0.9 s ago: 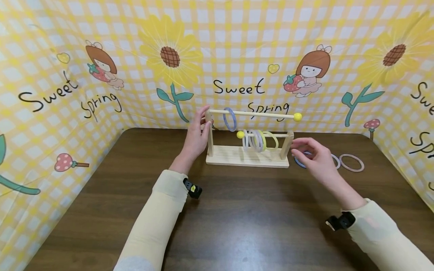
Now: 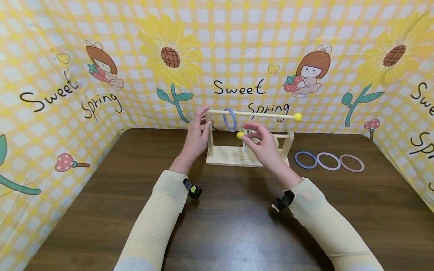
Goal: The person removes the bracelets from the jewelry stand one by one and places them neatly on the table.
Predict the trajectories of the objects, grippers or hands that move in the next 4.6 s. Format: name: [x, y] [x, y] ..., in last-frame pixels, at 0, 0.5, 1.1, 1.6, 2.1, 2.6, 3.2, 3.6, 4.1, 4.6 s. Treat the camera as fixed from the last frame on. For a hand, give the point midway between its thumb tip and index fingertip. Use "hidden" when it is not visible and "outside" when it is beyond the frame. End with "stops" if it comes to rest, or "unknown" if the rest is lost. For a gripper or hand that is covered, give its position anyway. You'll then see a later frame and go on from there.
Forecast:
blue bracelet: [230, 120] [230, 120] [230, 120] [229, 120] [229, 121] [230, 120] [238, 121] [248, 121] [260, 122] [273, 123]
right hand: [236, 131] [228, 126] [227, 125] [220, 127] [217, 125] [217, 126] [230, 126] [241, 125] [254, 126] [270, 125]

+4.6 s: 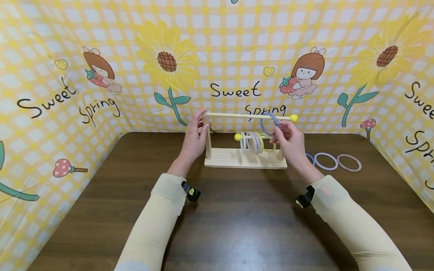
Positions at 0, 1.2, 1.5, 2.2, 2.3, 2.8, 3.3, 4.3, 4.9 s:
blue bracelet: [270, 124] [292, 121] [299, 120] [305, 141] [305, 143] [266, 162] [230, 174] [220, 191] [220, 191]
right hand: [267, 126] [290, 122] [296, 121] [306, 140] [304, 142] [267, 158] [227, 167] [215, 181] [216, 182]

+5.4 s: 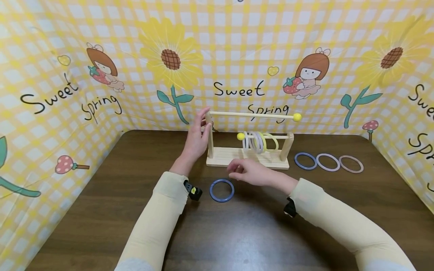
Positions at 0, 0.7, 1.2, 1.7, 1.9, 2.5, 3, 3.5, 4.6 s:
white bracelet: [245, 142] [245, 142] [245, 142] [246, 143] [246, 142] [245, 141] [240, 140] [237, 141] [253, 165]
right hand: [222, 173] [243, 153] [240, 150] [236, 149] [236, 148] [237, 146] [234, 144] [235, 144] [251, 158]

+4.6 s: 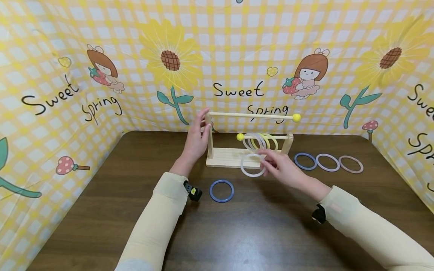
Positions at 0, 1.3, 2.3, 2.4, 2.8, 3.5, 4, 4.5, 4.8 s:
white bracelet: [253, 166] [253, 190] stops
right hand: [250, 158] [246, 181] [245, 183] [245, 183] [245, 176] [254, 157] [255, 151] [254, 150] [249, 149]

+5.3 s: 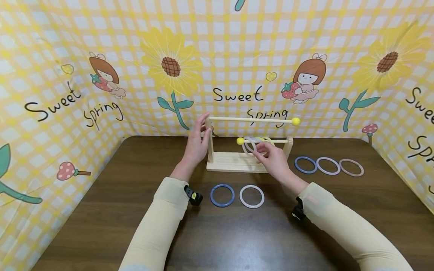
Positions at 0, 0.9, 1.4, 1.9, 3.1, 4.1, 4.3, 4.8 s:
pale pink bracelet: [250, 147] [242, 146] [242, 149] [251, 156] [278, 172] [281, 195] stops
right hand: [246, 151] [240, 150] [241, 152] [253, 157] [277, 166] [273, 186] stops

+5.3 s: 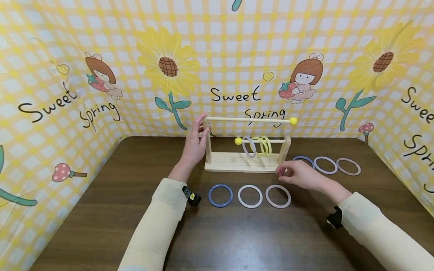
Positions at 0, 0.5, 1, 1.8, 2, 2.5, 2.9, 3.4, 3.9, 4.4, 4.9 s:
lavender bracelet: [249, 147] [249, 147] [249, 147] [249, 147] [247, 147] [242, 148] [238, 147] [241, 152] [253, 159] [274, 157] [293, 160]
right hand: [270, 176] [258, 158] [249, 153] [244, 152] [242, 151] [238, 151] [236, 150] [241, 155] [253, 158] [276, 155] [292, 156]

